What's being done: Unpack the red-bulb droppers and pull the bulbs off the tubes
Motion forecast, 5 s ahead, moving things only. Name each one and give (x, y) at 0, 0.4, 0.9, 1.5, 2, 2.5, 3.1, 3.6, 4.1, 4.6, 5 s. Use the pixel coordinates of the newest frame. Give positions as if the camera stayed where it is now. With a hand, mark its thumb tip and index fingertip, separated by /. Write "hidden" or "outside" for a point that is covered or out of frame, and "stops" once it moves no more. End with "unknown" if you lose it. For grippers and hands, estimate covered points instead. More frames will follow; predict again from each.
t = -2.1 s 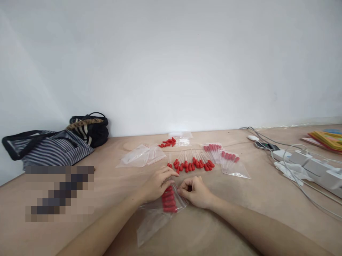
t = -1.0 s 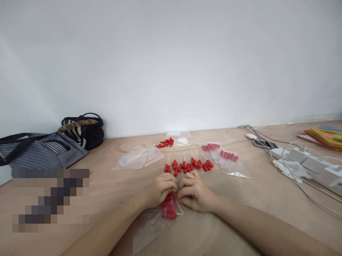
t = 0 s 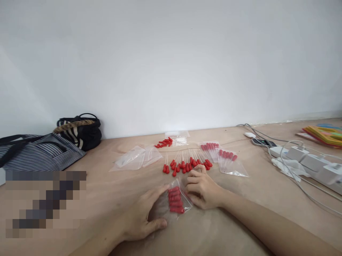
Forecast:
clear zip bag: (169, 207) (174, 203) (173, 201) (173, 199) (173, 199) (176, 198) (175, 196) (175, 196) (175, 196) stops
bunch of red-bulb droppers: hidden hidden hidden hidden (183, 191) (189, 189) (213, 150) (201, 161) stops
left hand: (166, 222)/(170, 186) (169, 208)/(176, 191) (169, 205)/(175, 191) (168, 199)/(174, 192) (168, 198)/(175, 193) (168, 197)/(175, 193) stops
right hand: (190, 196)/(188, 197) (188, 196)/(190, 201) (184, 208)/(188, 192) (177, 208)/(180, 196) (184, 196)/(186, 193) (195, 193)/(194, 189) (215, 151)/(217, 151) (202, 162)/(202, 163) (184, 194)/(182, 192) (186, 200)/(186, 193) (186, 202)/(188, 195)

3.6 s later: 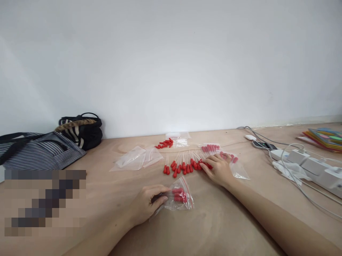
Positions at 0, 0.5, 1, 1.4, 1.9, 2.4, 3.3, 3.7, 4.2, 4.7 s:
clear zip bag: (176, 197) (175, 197) (174, 198) (173, 198) (174, 198) (167, 199) (125, 164) (122, 172) stops
bunch of red-bulb droppers: (176, 196) (176, 196) (178, 195) (181, 196) (186, 192) (200, 166) (176, 165) (179, 166) stops
left hand: (166, 197)/(173, 193) (166, 197)/(173, 192) (167, 197)/(173, 193) (167, 198)/(173, 193) (166, 197)/(172, 193) (161, 201)/(165, 187) (121, 165)/(115, 165) (154, 176)/(155, 171) (173, 169)/(174, 166) (174, 170)/(173, 163)
right hand: (203, 163)/(202, 164) (184, 196)/(183, 193) (187, 201)/(186, 195) (187, 204)/(189, 197) (191, 198)/(182, 191) (206, 169)/(202, 165) (168, 168)/(169, 168) (175, 172)/(177, 168) (201, 164)/(198, 163) (213, 156)/(211, 157)

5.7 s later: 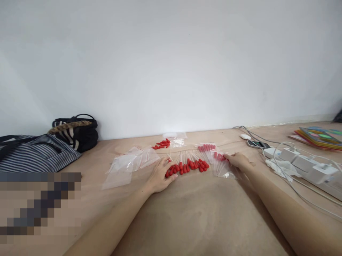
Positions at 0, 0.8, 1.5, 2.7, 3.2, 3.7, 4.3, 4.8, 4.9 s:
clear zip bag: (219, 169) (165, 204) (160, 218) (160, 221) (159, 223) (168, 209) (171, 202) stops
left hand: (176, 175)/(177, 164) (166, 189)/(164, 176) (176, 192)/(176, 196) (179, 194)/(180, 204) (180, 193)/(181, 205) (170, 224)/(174, 188) (169, 205)/(175, 190) (169, 204)/(174, 192) (169, 206)/(174, 193)

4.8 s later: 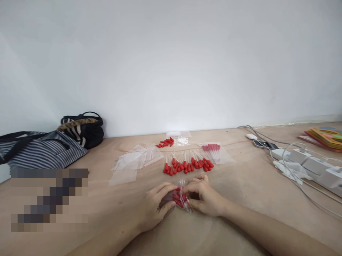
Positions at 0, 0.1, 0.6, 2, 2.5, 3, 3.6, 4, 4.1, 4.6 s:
bunch of red-bulb droppers: (180, 195) (182, 194) (204, 165) (214, 161) stops
right hand: (187, 204)/(181, 202) (186, 203)/(184, 202) (214, 162)/(212, 160) (183, 197)/(180, 191) (184, 203)/(186, 197) (181, 202)/(178, 194) (182, 209)/(181, 198) (184, 203)/(184, 197) (183, 207)/(182, 198) (184, 204)/(186, 196)

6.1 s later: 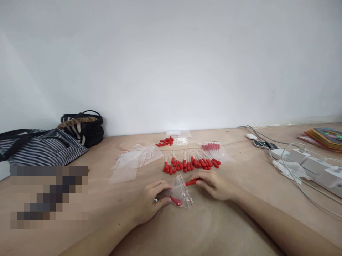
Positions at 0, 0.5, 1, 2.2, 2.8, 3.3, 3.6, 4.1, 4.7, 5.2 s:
clear zip bag: (176, 193) (173, 191) (172, 190) (171, 190) (171, 191) (170, 193) (174, 193) (158, 199) (153, 200) (119, 180)
bunch of red-bulb droppers: (188, 184) (188, 184) (186, 146) (184, 165) (187, 163) (187, 163) (187, 163) (187, 163) hidden hidden
red-bulb dropper: (172, 199) (168, 196) (167, 195) (166, 195) (169, 196) (175, 196) (181, 183) (193, 150) (190, 161) hidden
left hand: (170, 199)/(173, 191) (166, 196)/(169, 188) (165, 195)/(168, 187) (164, 196)/(168, 188) (167, 194)/(171, 189) (166, 194)/(171, 188) (165, 197)/(170, 184) (145, 200)/(144, 181) (142, 197)/(140, 182) (119, 158)/(117, 151)
right hand: (196, 183)/(189, 184) (197, 184)/(190, 184) (188, 152)/(185, 149) (180, 173)/(178, 168) (178, 200)/(176, 195) (173, 209)/(175, 200) (183, 185)/(182, 186) (197, 154)/(195, 152) (182, 163)/(183, 163) (187, 160)/(186, 161)

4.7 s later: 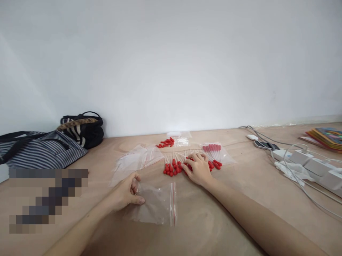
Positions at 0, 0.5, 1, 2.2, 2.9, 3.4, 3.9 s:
clear zip bag: (153, 203) (119, 183) stops
clear zip bag: (219, 154) (219, 154) (219, 154) hidden (174, 186) (165, 208) (162, 213)
left hand: (143, 200)/(141, 184) (119, 160)/(117, 153) (179, 178)/(179, 162) (172, 189)/(174, 175) (173, 178)/(177, 170) (168, 191)/(173, 179) (174, 197)/(187, 196)
right hand: (183, 164)/(184, 164) (188, 162)/(187, 163) (183, 172)/(183, 165) unknown

